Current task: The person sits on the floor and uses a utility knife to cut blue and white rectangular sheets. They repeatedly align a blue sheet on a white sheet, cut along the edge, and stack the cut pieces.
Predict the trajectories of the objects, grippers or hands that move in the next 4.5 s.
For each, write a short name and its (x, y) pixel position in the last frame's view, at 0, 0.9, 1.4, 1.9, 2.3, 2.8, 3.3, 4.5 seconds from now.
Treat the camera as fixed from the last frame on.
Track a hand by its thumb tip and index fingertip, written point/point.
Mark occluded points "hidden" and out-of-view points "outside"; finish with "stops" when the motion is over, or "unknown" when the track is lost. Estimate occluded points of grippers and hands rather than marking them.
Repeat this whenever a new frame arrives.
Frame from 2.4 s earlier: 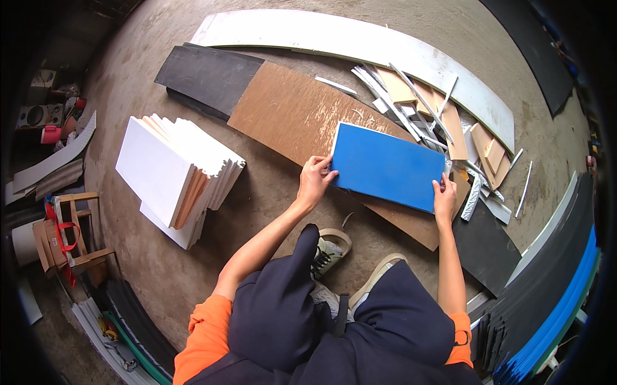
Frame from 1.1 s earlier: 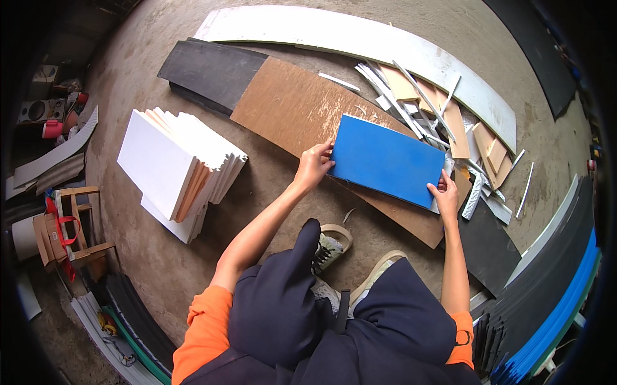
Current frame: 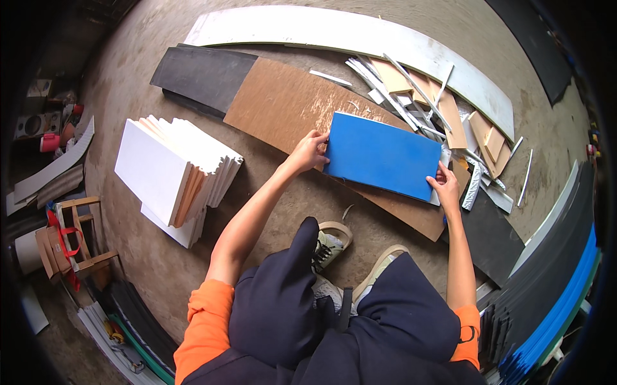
blue rectangular sheet: (383, 157) (381, 157) (381, 157) (381, 155) (378, 157) (385, 158) (373, 150) (369, 147)
left hand: (327, 161)/(332, 133) (320, 178)/(335, 152) (320, 178)/(336, 153) (343, 188)/(340, 149) (411, 201)/(425, 160) (346, 150)/(327, 129) (325, 143)/(317, 128) (318, 142)/(322, 100)
right hand: (427, 178)/(439, 161) (424, 179)/(435, 162) (422, 178)/(436, 160) (420, 177)/(433, 164) (420, 180)/(433, 167) (425, 180)/(439, 170) (416, 177)/(430, 166) (415, 174)/(426, 166)

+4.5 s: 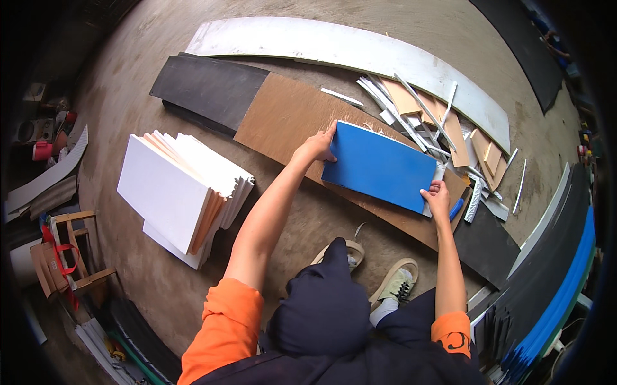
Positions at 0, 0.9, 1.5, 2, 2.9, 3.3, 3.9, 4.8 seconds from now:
blue rectangular sheet: (380, 167) (372, 166) (371, 165) hidden hidden (365, 167) (370, 169) hidden
blue utility knife: (457, 207) (456, 208) (443, 201) (433, 176) (417, 227) (437, 194) (428, 204) (421, 219)
left hand: (332, 162)/(335, 120) (402, 215)/(423, 178) (406, 207)/(421, 172) unknown
right hand: (421, 191)/(431, 183) (444, 214)/(457, 212) (441, 198)/(432, 207) (431, 178)/(432, 183) (412, 230)/(413, 235) (433, 200)/(434, 202) (430, 175)/(429, 176) (433, 170)/(434, 173)

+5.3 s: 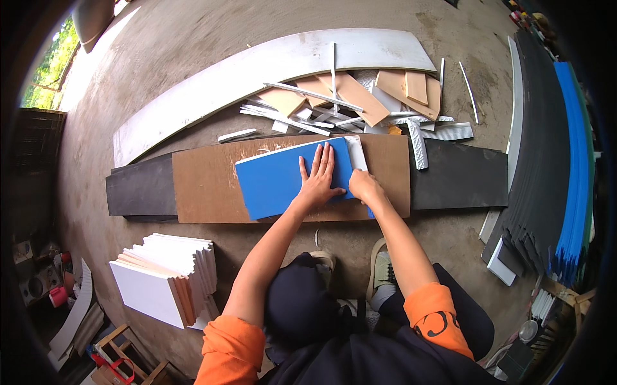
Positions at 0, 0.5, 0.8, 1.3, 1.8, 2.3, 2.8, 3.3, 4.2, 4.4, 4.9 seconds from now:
blue rectangular sheet: hidden (293, 176) (295, 177) (236, 173) (225, 183) stops
white rectangular sheet: (357, 156) (357, 156) (358, 153) (344, 144) (383, 182) (317, 198) (311, 203) (311, 204) (305, 207) (304, 205) (381, 189)
blue utility knife: (368, 207) (376, 196) (371, 181) (434, 167) (500, 230) (428, 235) (402, 218) (394, 210) (383, 207) (387, 204) (518, 202)
right hand: (357, 180)/(359, 181) (371, 192)/(377, 194) (362, 168)/(373, 166) (409, 136)/(421, 137) (475, 183)/(486, 176) (409, 212)/(411, 199) (390, 202)/(396, 204) (385, 198)/(389, 197) (377, 210)/(382, 208) (386, 203)/(390, 202) (449, 158)/(459, 140)

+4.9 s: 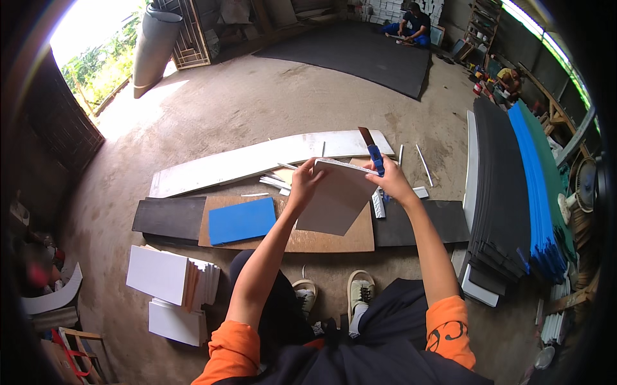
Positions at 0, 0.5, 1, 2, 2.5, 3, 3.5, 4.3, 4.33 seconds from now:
blue rectangular sheet: (242, 220) (242, 220) (242, 220) (245, 225) (276, 207) (301, 219) stops
white rectangular sheet: (335, 196) (314, 152) (301, 220) (305, 221) (305, 221) hidden hidden hidden hidden
blue utility knife: (374, 156) (366, 196) (350, 215) (340, 214) stops
left hand: (329, 171)/(327, 163) (300, 169)/(276, 168) (281, 223)/(274, 209) (245, 242)/(235, 245) (264, 222)/(256, 217) (290, 235)/(282, 222) (290, 238)/(283, 222) (291, 240)/(285, 211) (292, 240)/(285, 211)
right hand: (368, 175)/(374, 167) (356, 189)/(366, 189) (351, 226)/(356, 216) (266, 214)/(264, 208) (306, 218)/(306, 209) (329, 234)/(332, 226) stops

